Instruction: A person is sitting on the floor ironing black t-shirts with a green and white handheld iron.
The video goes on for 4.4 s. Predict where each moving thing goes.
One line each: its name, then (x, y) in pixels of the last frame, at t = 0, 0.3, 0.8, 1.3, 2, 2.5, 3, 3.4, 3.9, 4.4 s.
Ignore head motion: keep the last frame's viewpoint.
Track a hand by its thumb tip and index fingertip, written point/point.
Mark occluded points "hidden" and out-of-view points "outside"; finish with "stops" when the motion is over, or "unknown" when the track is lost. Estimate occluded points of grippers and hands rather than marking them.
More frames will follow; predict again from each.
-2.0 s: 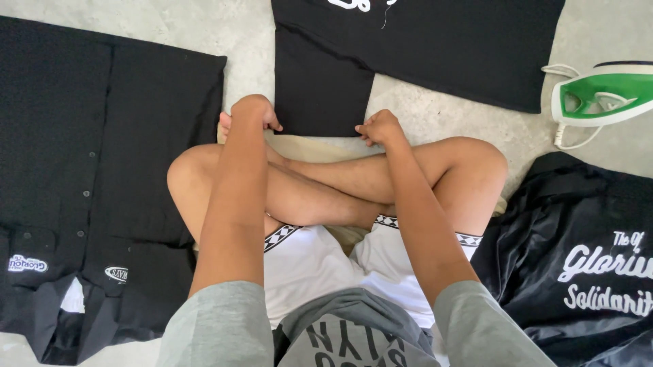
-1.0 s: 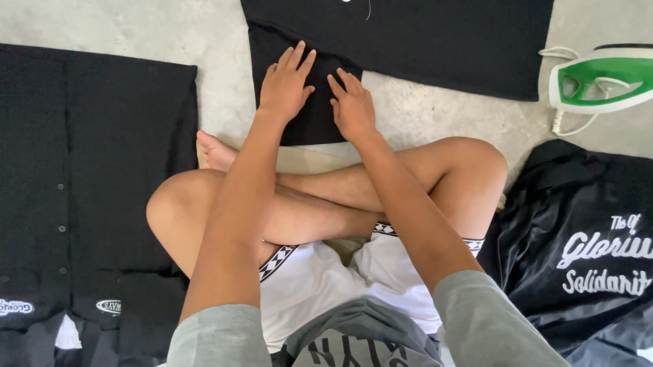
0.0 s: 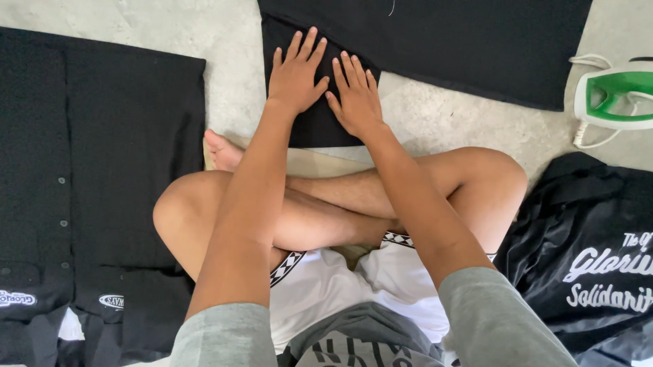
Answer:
green and white iron: (620, 96) (620, 96) (620, 96) (620, 96) (620, 96) (620, 96) (620, 96) (620, 96) (614, 114) (626, 119)
left hand: (323, 80)/(321, 40) (308, 71)/(289, 29) (303, 61)/(287, 23) (278, 64)/(252, 35) (265, 109)/(255, 75) (304, 115)/(304, 87) (566, 141)/(567, 134) (618, 145)/(625, 122) (630, 147)/(633, 124) (619, 158)/(618, 141)
right hand: (330, 95)/(337, 60) (334, 94)/(354, 62) (331, 104)/(344, 68) (342, 99)/(367, 70) (362, 127)/(372, 106) (376, 142)/(382, 122) (600, 145)/(601, 138) (592, 142)/(620, 145) (597, 123)/(603, 126) (619, 131)/(625, 136)

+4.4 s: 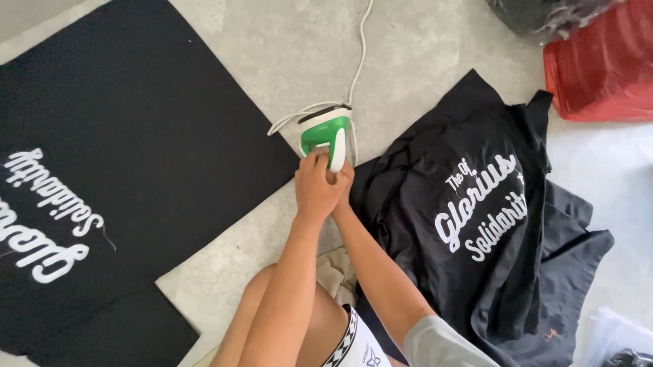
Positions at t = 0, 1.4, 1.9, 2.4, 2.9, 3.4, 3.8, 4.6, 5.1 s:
green and white iron: (326, 136) (87, 358) (79, 331) (72, 339) (69, 334) (89, 329) (110, 330) (104, 345) (108, 358)
left hand: (340, 175)/(331, 161) outside/(138, 357) outside (130, 366)/outside outside outside outside outside (78, 363)/outside
right hand: (321, 159)/(331, 155) outside/(74, 345) (27, 365)/(66, 316) (29, 365)/(59, 327) (19, 360)/(53, 324) (44, 358)/(73, 316) (82, 363)/(105, 316) outside/(100, 332) outside/(105, 344)

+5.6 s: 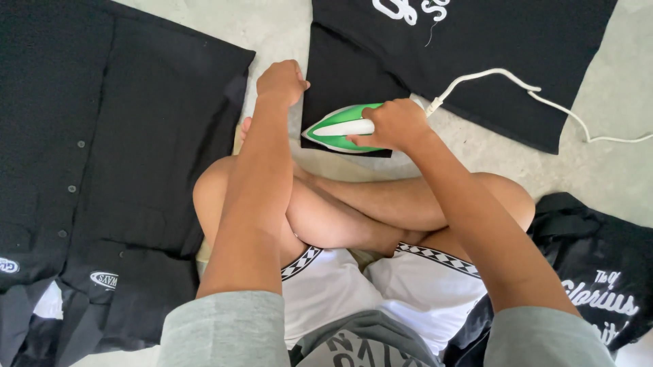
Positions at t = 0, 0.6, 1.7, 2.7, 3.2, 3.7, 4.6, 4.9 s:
green and white iron: (353, 128) (357, 88) (370, 83) (370, 83) (353, 62) (347, 51) (366, 111) (362, 115)
left hand: (302, 85)/(296, 86) (294, 81)/(297, 83) (305, 88)/(298, 83) (302, 86)/(297, 83) (295, 87)/(295, 81) (295, 85)/(295, 80) (312, 83)/(306, 83) (309, 73)/(301, 81)
right hand: (352, 139)/(378, 125) (350, 69)/(375, 83) (364, 70)/(393, 74) (365, 74)/(393, 72) (349, 49)/(380, 48) (343, 35)/(374, 36) (365, 121)/(382, 102) (361, 124)/(378, 105)

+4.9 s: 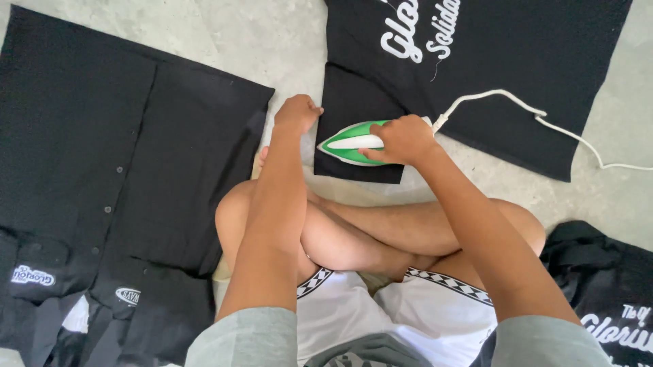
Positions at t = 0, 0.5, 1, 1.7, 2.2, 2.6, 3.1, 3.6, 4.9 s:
green and white iron: (365, 144) (361, 153) (359, 156) (373, 129) (364, 116) (382, 144) (369, 117) (363, 106) (349, 157)
left hand: (318, 109)/(311, 116) (319, 115)/(311, 119) (320, 117)/(311, 118) (319, 116)/(311, 118) (318, 118)/(310, 120) (316, 119)/(310, 121) stops
right hand: (364, 152)/(380, 135) (363, 159)/(380, 146) (356, 165)/(372, 151) (368, 121)/(395, 117) (355, 101)/(381, 102) (379, 144)/(400, 132) (363, 104)/(390, 104) (357, 93)/(383, 94) (350, 166)/(370, 151)

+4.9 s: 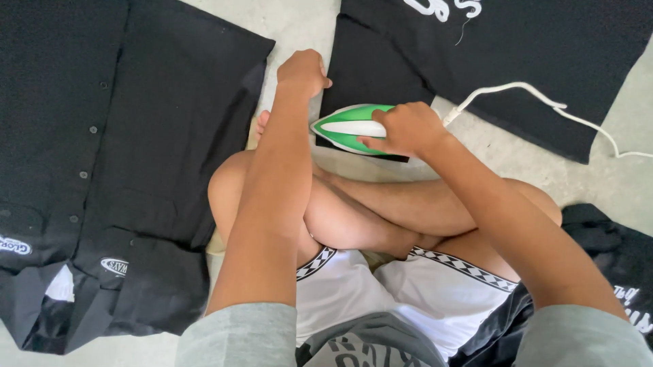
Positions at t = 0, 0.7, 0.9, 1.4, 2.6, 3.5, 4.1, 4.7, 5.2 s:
green and white iron: (362, 128) (368, 127) (372, 130) (402, 132) (375, 71) (412, 112) (381, 91) (382, 94) (378, 102)
right hand: (364, 139)/(387, 123) (369, 135)/(394, 125) (374, 141)/(398, 129) (403, 138)/(428, 125) (374, 57)/(405, 60) (410, 97)/(436, 99) (376, 78)/(406, 83) (377, 80)/(404, 84) (373, 93)/(401, 93)

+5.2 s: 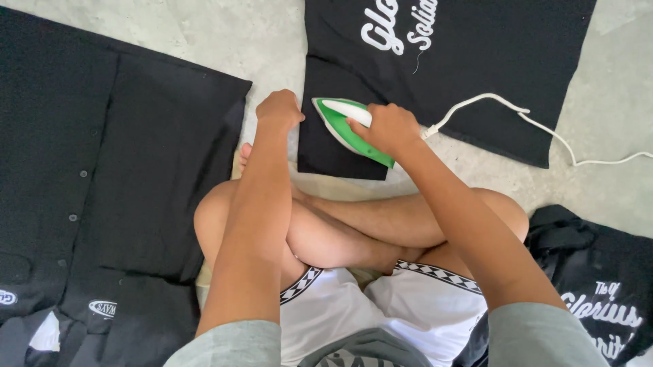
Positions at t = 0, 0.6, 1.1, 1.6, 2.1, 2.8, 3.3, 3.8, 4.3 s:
green and white iron: (354, 128) (348, 104) (355, 116) (345, 100) (363, 111) (504, 91) (482, 95) stops
left hand: (298, 115)/(293, 115) (301, 118)/(291, 112) (298, 118)/(292, 116) (291, 117)/(291, 117) (295, 113)/(293, 114) (387, 88)/(377, 56) (341, 101)/(318, 76) (362, 91)/(345, 65) (364, 91)/(341, 69)
right hand: (349, 121)/(373, 119) (340, 86)/(366, 92) (350, 107)/(377, 108) (338, 85)/(369, 87) (363, 99)/(387, 101) (501, 104)/(511, 110) (478, 104)/(489, 110) (479, 112)/(492, 115) (478, 110)/(493, 112)

